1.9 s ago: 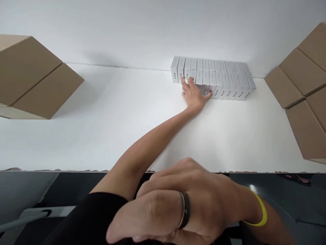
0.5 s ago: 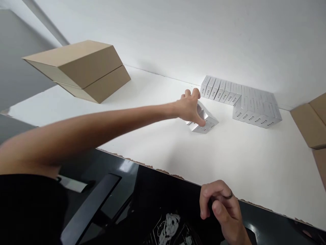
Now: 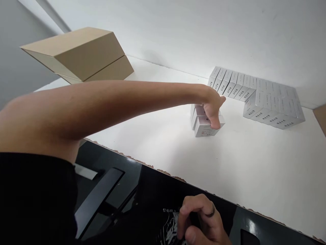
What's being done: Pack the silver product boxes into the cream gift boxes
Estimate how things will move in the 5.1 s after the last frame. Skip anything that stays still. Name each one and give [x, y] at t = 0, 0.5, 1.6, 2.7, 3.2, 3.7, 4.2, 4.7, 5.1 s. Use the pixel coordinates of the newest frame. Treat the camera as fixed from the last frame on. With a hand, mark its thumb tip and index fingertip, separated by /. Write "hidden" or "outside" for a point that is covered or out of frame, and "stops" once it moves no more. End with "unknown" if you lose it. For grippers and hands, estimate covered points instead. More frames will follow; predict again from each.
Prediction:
bunch of silver product boxes: [205, 122] [183, 122] [184, 108] [184, 107] [186, 108] [186, 109] [186, 108] [188, 107] [191, 109]
left hand: [210, 130]/[217, 113] [178, 112]/[195, 103] [174, 122]/[175, 96] [178, 123]/[173, 99] [180, 125]/[173, 101] [182, 134]/[176, 99] [184, 136]/[174, 93] [184, 136]/[176, 99] [186, 136]/[174, 101]
right hand: [187, 234]/[177, 215] [186, 215]/[176, 205] [176, 202]/[169, 201] [171, 199]/[164, 200] [173, 198]/[165, 199] [185, 190]/[183, 187] [178, 111]/[195, 100] [207, 88]/[203, 123] [208, 105]/[209, 105]

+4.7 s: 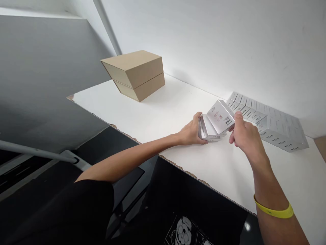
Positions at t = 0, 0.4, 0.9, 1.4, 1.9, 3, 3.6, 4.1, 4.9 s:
bunch of silver product boxes: [217, 121] [217, 123] [212, 122] [218, 121] [238, 121] [246, 168] [256, 186] [248, 183] [252, 183]
silver product box: [211, 138] [212, 137] [213, 135] [214, 133] [214, 131] [211, 132] stops
left hand: [209, 145]/[203, 113] [212, 145]/[203, 114] [212, 141]/[206, 116] [220, 141]/[213, 115] [215, 147]/[206, 118] [245, 193]/[237, 150] [250, 208]/[253, 172] [241, 202]/[241, 156] [243, 200]/[247, 154]
right hand: [238, 110]/[230, 135] [233, 122]/[231, 122] [207, 119]/[218, 116] [213, 129]/[225, 120] [234, 125]/[253, 118] [256, 168]/[253, 166] [271, 188]/[253, 185] [272, 192]/[256, 192] [281, 200]/[263, 201]

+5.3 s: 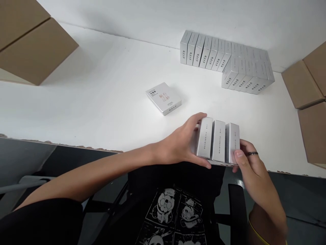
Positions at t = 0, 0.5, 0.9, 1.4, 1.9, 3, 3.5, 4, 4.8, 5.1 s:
bunch of silver product boxes: [219, 142] [221, 139] [218, 138] [218, 138] [219, 139] [218, 138] [223, 139] [220, 140] [125, 98] [85, 93]
silver product box: [164, 98] [164, 98] [164, 99] [170, 103] [170, 113] [192, 122] [201, 131] [197, 136] [114, 87] [79, 77]
left hand: [212, 169]/[210, 118] [218, 168]/[213, 118] [175, 117]/[154, 90] [151, 113]/[175, 100] [159, 126]/[171, 99] [194, 134]/[188, 111] [211, 133]/[201, 116] [199, 163]/[208, 123] [108, 111]/[128, 70] [76, 100]/[108, 66]
right hand: [235, 149]/[229, 141] [234, 143]/[226, 136] [258, 146]/[240, 141] [244, 145]/[235, 142] [239, 148]/[236, 144] [238, 146]/[234, 144] [239, 147]/[237, 135] [237, 144]/[233, 135] [142, 104]/[139, 109] [105, 105]/[117, 108]

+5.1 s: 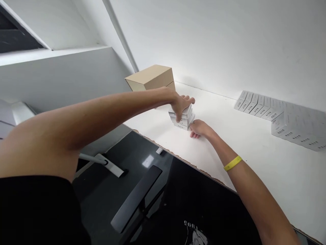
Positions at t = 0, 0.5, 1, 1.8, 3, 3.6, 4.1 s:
bunch of three silver product boxes: [285, 127] [285, 127] [290, 125] [286, 122] [250, 133] [243, 129] [247, 131]
left hand: [178, 122]/[194, 106] [209, 128]/[216, 100] [282, 140]/[275, 122] [286, 135]/[280, 113] [250, 144]/[255, 122] [236, 148]/[237, 117] [233, 144]/[244, 138]
right hand: [185, 126]/[188, 130] [256, 145]/[256, 151] unknown

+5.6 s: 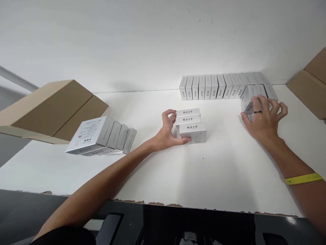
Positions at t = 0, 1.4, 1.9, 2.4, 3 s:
bunch of three silver product boxes: [191, 125] [169, 157] [167, 158] [166, 163] [168, 161]
silver product box: [248, 99] [224, 112] [207, 170] [182, 198] [182, 189]
left hand: [189, 140]/[180, 117] [170, 178]/[153, 139] [176, 182]/[151, 149] [180, 223]/[143, 158] [186, 228]/[146, 157]
right hand: [243, 113]/[252, 98] [222, 121]/[228, 102] [217, 180]/[190, 187] [190, 218]/outside [187, 197]/[188, 155]

